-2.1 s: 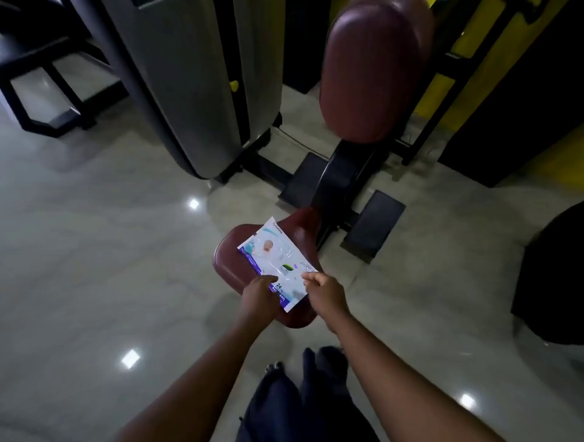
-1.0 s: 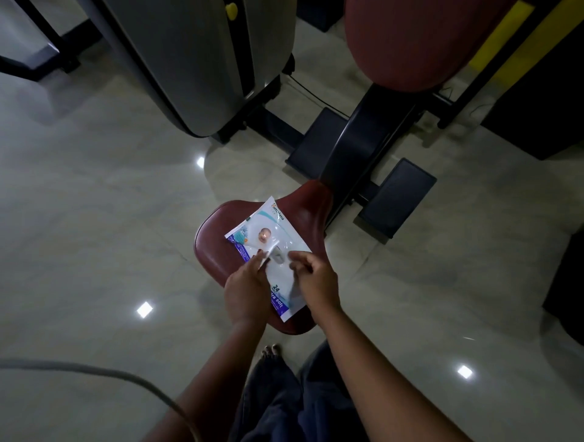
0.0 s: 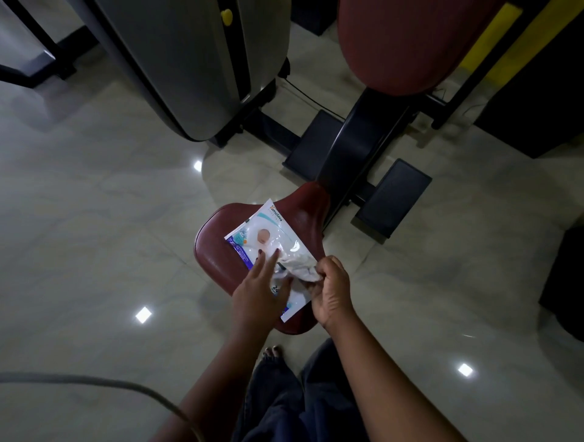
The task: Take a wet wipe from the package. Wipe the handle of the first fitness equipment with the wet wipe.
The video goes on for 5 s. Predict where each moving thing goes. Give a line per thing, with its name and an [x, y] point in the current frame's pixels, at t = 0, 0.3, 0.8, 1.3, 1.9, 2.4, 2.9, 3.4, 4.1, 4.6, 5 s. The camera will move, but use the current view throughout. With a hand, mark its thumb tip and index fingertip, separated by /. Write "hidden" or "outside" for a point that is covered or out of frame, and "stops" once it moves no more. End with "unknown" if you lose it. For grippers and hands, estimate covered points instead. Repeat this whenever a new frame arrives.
white and purple wet wipe package: [273, 253] [276, 254] [293, 245] [293, 245] hidden hidden hidden hidden hidden hidden hidden
white wet wipe: [301, 267] [321, 276] [419, 239] outside outside outside outside outside outside outside outside
left hand: [293, 279]/[279, 252] [317, 301]/[289, 260] [426, 239]/[421, 236] outside outside outside outside outside outside outside outside
right hand: [313, 266]/[316, 266] [327, 264]/[328, 259] [423, 230]/[422, 221] outside outside outside outside outside outside outside outside

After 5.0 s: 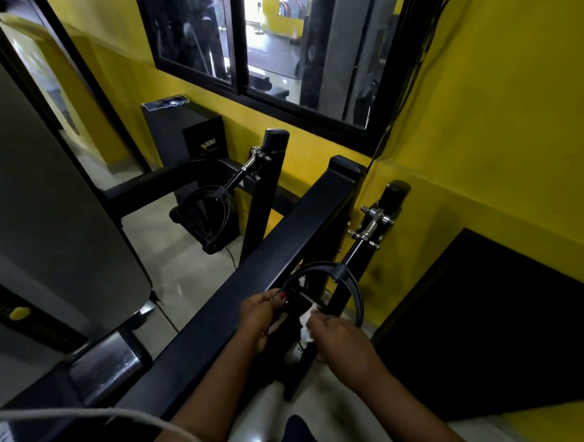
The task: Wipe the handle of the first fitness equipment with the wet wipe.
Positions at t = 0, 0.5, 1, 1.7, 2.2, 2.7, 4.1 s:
white wet wipe: [308, 324] [320, 328] [327, 333] [314, 326] [325, 331] [311, 320] [321, 341]
left hand: [283, 300]/[288, 296] [283, 299]/[289, 297] [282, 306]/[288, 301] [290, 317]/[291, 308] [295, 314]/[305, 312] [294, 309]/[304, 313] [277, 285]/[300, 301]
right hand: [313, 339]/[305, 323] [328, 349]/[320, 343] [337, 348]/[329, 341] [323, 349]/[315, 320] [332, 347]/[322, 326] [318, 342]/[311, 321] [334, 355]/[323, 344]

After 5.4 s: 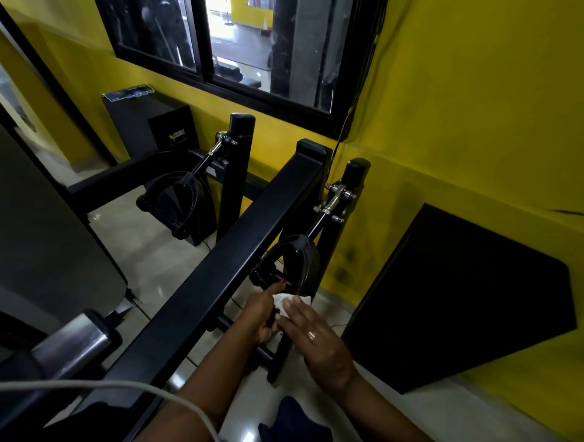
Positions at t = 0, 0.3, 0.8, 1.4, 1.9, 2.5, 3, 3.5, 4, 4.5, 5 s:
white wet wipe: [289, 303] [273, 292] [266, 293] [293, 246] [306, 245] [313, 257] [301, 293] [302, 245] [297, 239] [268, 246] [292, 228]
black D-shaped machine handle: [289, 271] [290, 274] [288, 274] [289, 280] [284, 272] [277, 268] [276, 264] [273, 262] [278, 262] [284, 266] [273, 264]
left hand: [293, 291]/[295, 297] [281, 290]/[287, 303] [284, 286]/[286, 301] [289, 283]/[290, 297] [291, 283]/[292, 294] [293, 289]/[283, 281] [286, 285]/[271, 277] [285, 287]/[272, 275] [251, 266]/[244, 259] [253, 279]/[255, 271] [261, 287]/[253, 266]
right hand: [297, 320]/[283, 304] [285, 312]/[271, 292] [284, 300]/[271, 283] [307, 256]/[294, 241] [317, 260]/[304, 244] [317, 288]/[310, 259] [308, 304]/[303, 284] [310, 261]/[298, 247] [298, 254]/[290, 237] [262, 266]/[253, 249] [279, 251]/[268, 239]

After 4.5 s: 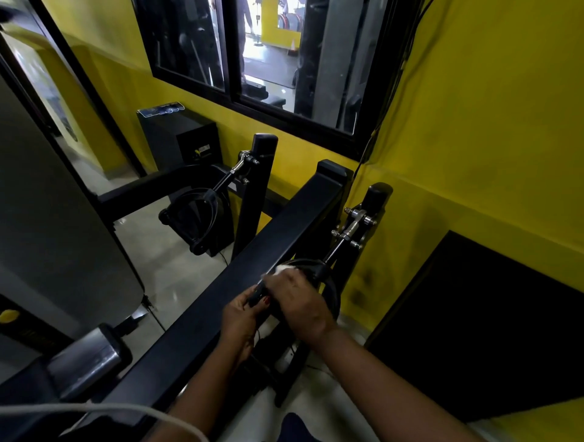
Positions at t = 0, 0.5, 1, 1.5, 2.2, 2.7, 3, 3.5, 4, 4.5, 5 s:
white wet wipe: [283, 270] [308, 252] [278, 267] [285, 270] [250, 299] [260, 304] [278, 305] [282, 294] [277, 307] stops
black D-shaped machine handle: [298, 291] [287, 288] [288, 291] [288, 291] [288, 291] [288, 289] [289, 287] [286, 285] [304, 298] stops
left hand: [266, 302]/[268, 293] [273, 312]/[266, 289] [277, 316]/[270, 293] [272, 313]/[267, 290] [260, 318]/[245, 296] [264, 314]/[250, 293] [270, 315]/[257, 290] [265, 308]/[256, 286] [261, 309]/[262, 297] [280, 305]/[279, 307] [275, 305]/[281, 303]
right hand: [276, 290]/[268, 272] [294, 275]/[283, 262] [277, 286]/[267, 277] [281, 300]/[272, 279] [257, 328]/[247, 308] [277, 320]/[261, 308] [281, 303]/[271, 299] [285, 299]/[277, 303] [278, 315]/[276, 304] [281, 318]/[278, 313] [283, 303]/[283, 301]

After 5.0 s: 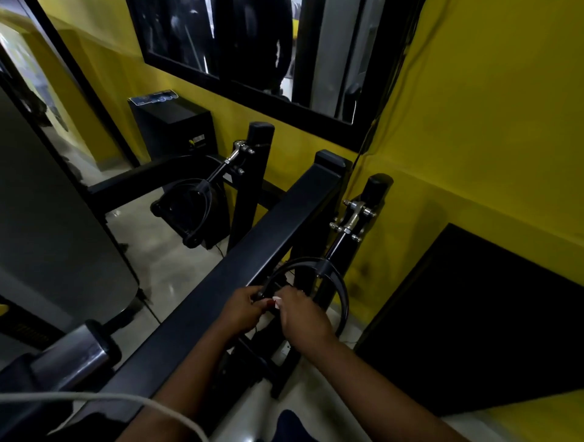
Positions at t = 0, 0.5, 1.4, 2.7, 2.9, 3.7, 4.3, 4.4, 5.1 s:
white wet wipe: [277, 302] [277, 300] [307, 328] [338, 238] [335, 250] [347, 257] [349, 271] [348, 274] [334, 270]
black D-shaped machine handle: [305, 293] [306, 293] [308, 296] [316, 301] [314, 298] [319, 305] [318, 305] [320, 306] [309, 300]
left hand: [272, 300]/[277, 297] [271, 301]/[277, 298] [270, 305]/[280, 303] [313, 275]/[318, 255] [307, 274]/[316, 257] [309, 275]/[319, 263] [309, 278]/[319, 265] [310, 278]/[319, 266] [315, 278]/[324, 273]
right hand: [280, 298]/[280, 295] [282, 304]/[276, 290] [317, 342]/[309, 334] [343, 255]/[336, 236] [333, 268]/[327, 255] [345, 254]/[347, 250] [349, 274]/[345, 274] [348, 273]/[342, 272] [339, 268]/[331, 260]

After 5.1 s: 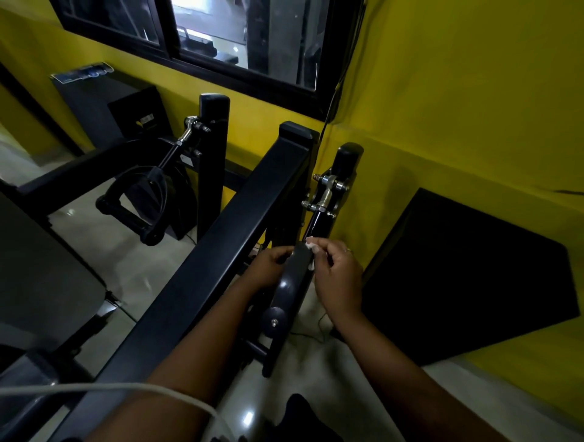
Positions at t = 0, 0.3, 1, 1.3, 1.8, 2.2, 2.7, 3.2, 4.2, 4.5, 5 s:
white wet wipe: [311, 252] [288, 269] [198, 234] [146, 208] [120, 214] [146, 228] [130, 222] [139, 217] [145, 227] [148, 226] hidden
black D-shaped machine handle: [288, 285] [273, 286] [271, 294] [271, 294] hidden hidden hidden hidden hidden hidden hidden
black D-shaped machine handle: [135, 203] [135, 203] [135, 203] [135, 203] [134, 199] [146, 203] [156, 206] [164, 208] [158, 208] [158, 208] [165, 211]
left hand: [292, 262]/[301, 255] [271, 264]/[279, 254] [180, 225]/[185, 218] [102, 215]/[108, 206] [103, 222]/[113, 217] [110, 209]/[108, 192] [116, 211]/[119, 199] [118, 217]/[123, 202] [112, 221]/[120, 205] [113, 219]/[121, 205] [128, 220]/[132, 209]
right hand: [316, 249]/[307, 242] [297, 269]/[285, 265] [196, 216]/[187, 223] [150, 193]/[138, 197] [136, 226]/[127, 225] [162, 244]/[151, 239] [146, 234]/[127, 229] [148, 216]/[153, 222] [157, 239]/[154, 235] [158, 233]/[154, 227] [171, 230]/[164, 214]

